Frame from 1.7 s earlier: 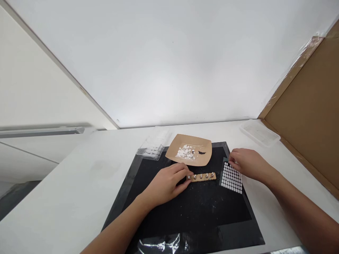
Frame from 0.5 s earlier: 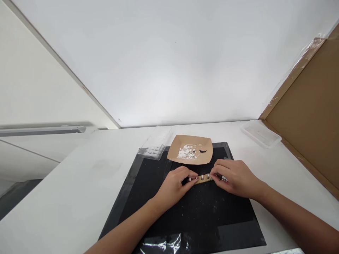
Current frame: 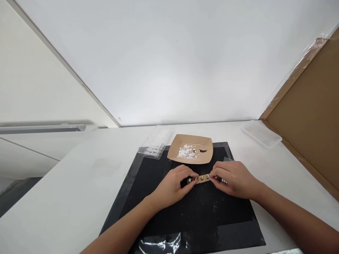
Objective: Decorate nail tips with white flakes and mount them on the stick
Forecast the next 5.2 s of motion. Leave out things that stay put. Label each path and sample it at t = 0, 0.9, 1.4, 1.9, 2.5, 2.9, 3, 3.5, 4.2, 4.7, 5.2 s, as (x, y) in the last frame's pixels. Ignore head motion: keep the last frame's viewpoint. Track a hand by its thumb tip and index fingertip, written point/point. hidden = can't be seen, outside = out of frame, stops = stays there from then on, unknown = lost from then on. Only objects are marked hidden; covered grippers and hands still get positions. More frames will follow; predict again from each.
white adhesive dot: (208, 176) (207, 176) (201, 178) (196, 180) (195, 181) (194, 181) (194, 181) hidden hidden hidden (195, 179)
right hand: (213, 177)/(213, 179) (211, 179)/(212, 180) (206, 177)/(207, 179) (200, 178)/(203, 182) (198, 178)/(201, 183) (198, 180)/(201, 184) (198, 179)/(201, 183) (198, 178)/(201, 183) (197, 180)/(202, 184) (196, 182)/(202, 185) (206, 175)/(206, 175)

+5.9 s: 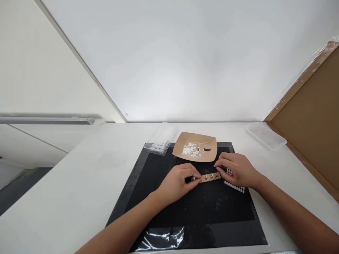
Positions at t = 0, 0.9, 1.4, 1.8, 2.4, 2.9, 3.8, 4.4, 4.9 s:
left hand: (201, 179)/(203, 181) (197, 182)/(195, 180) (194, 178)/(194, 177) stops
right hand: (220, 168)/(217, 168) (220, 175)/(217, 174) (218, 176)/(217, 176) (218, 176)/(217, 176) (217, 175)/(217, 175) (219, 174)/(219, 173) (216, 175)/(217, 174) (216, 175)/(211, 174) (215, 175)/(212, 174)

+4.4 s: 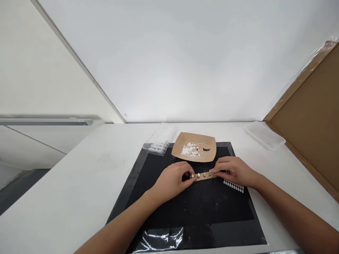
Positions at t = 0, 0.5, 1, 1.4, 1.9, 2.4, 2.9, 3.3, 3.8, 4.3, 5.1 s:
small metal nail tip peg: (204, 175) (204, 175) (204, 175) (204, 175) (204, 175) (204, 175) (204, 175) (204, 176) (205, 176) (205, 176) (206, 185)
left hand: (193, 177)/(193, 178) (193, 178)/(193, 178) (193, 178)/(193, 178) (193, 177)/(193, 178) (194, 177)/(193, 178) (194, 177)/(193, 178) (194, 177)/(193, 178) (194, 177)/(193, 178) (194, 177)/(193, 178) (196, 179)/(194, 176) (204, 189)/(203, 188)
right hand: (215, 175)/(210, 174) (214, 175)/(210, 174) (211, 175)/(211, 176) (211, 174)/(210, 175) (211, 176)/(204, 175) (211, 176)/(205, 175) (211, 176)/(205, 176) (208, 177)/(205, 177) (208, 177)/(208, 179) (209, 178)/(208, 178) (207, 188)/(206, 183)

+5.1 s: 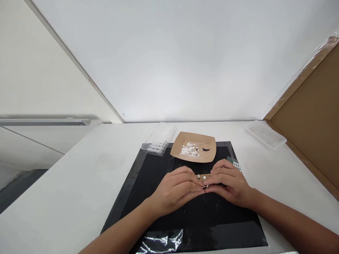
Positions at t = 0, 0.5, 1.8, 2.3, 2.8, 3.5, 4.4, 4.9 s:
small metal nail tip peg: (206, 187) (205, 188) (207, 188) (206, 184) (206, 185) (209, 191) (211, 195) (209, 188)
left hand: (203, 191)/(203, 190) (205, 194)/(202, 194) (205, 192)/(201, 193) (206, 188)/(200, 190) (206, 189)/(200, 191) (207, 195)/(200, 194) (209, 200)/(209, 198) (205, 192)/(209, 189)
right hand: (207, 190)/(206, 185) (207, 186)/(207, 186) (211, 186)/(211, 189) (208, 193)/(208, 185) (209, 186)/(208, 186) (211, 193)/(210, 193) (214, 193)/(212, 196) (213, 187)/(211, 190)

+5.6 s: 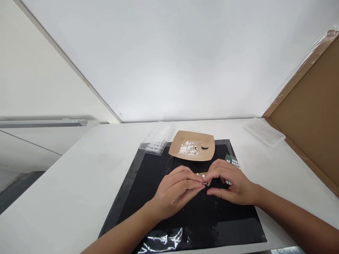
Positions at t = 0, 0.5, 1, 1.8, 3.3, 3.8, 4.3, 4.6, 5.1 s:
small metal nail tip peg: (206, 184) (204, 182) (205, 181) (208, 190) (198, 170) (192, 164) (193, 166) (201, 175) (201, 182)
left hand: (202, 187)/(205, 187) (202, 185)/(205, 185) (201, 184)/(203, 184) (203, 192)/(206, 192) (193, 172)/(195, 169) (188, 168)/(197, 160) (190, 169)/(196, 165) (197, 177)/(199, 176) (203, 185)/(199, 181)
right hand: (208, 194)/(204, 182) (211, 183)/(206, 183) (214, 179)/(208, 180) (215, 180)/(215, 181) (216, 156)/(213, 155) (214, 151)/(209, 149) (216, 157)/(214, 158) (205, 177)/(201, 168) (205, 181)/(202, 179)

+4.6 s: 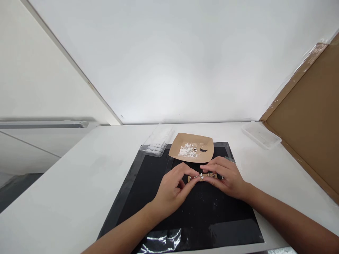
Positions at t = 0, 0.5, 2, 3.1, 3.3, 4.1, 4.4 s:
left hand: (197, 177)/(198, 176) (203, 186)/(198, 182) (196, 183)/(194, 176) stops
right hand: (205, 177)/(201, 169) (204, 182)/(201, 179) (204, 176)/(197, 172) (203, 177)/(202, 177) (207, 177)/(204, 173) (209, 175)/(210, 169) (210, 174)/(212, 171)

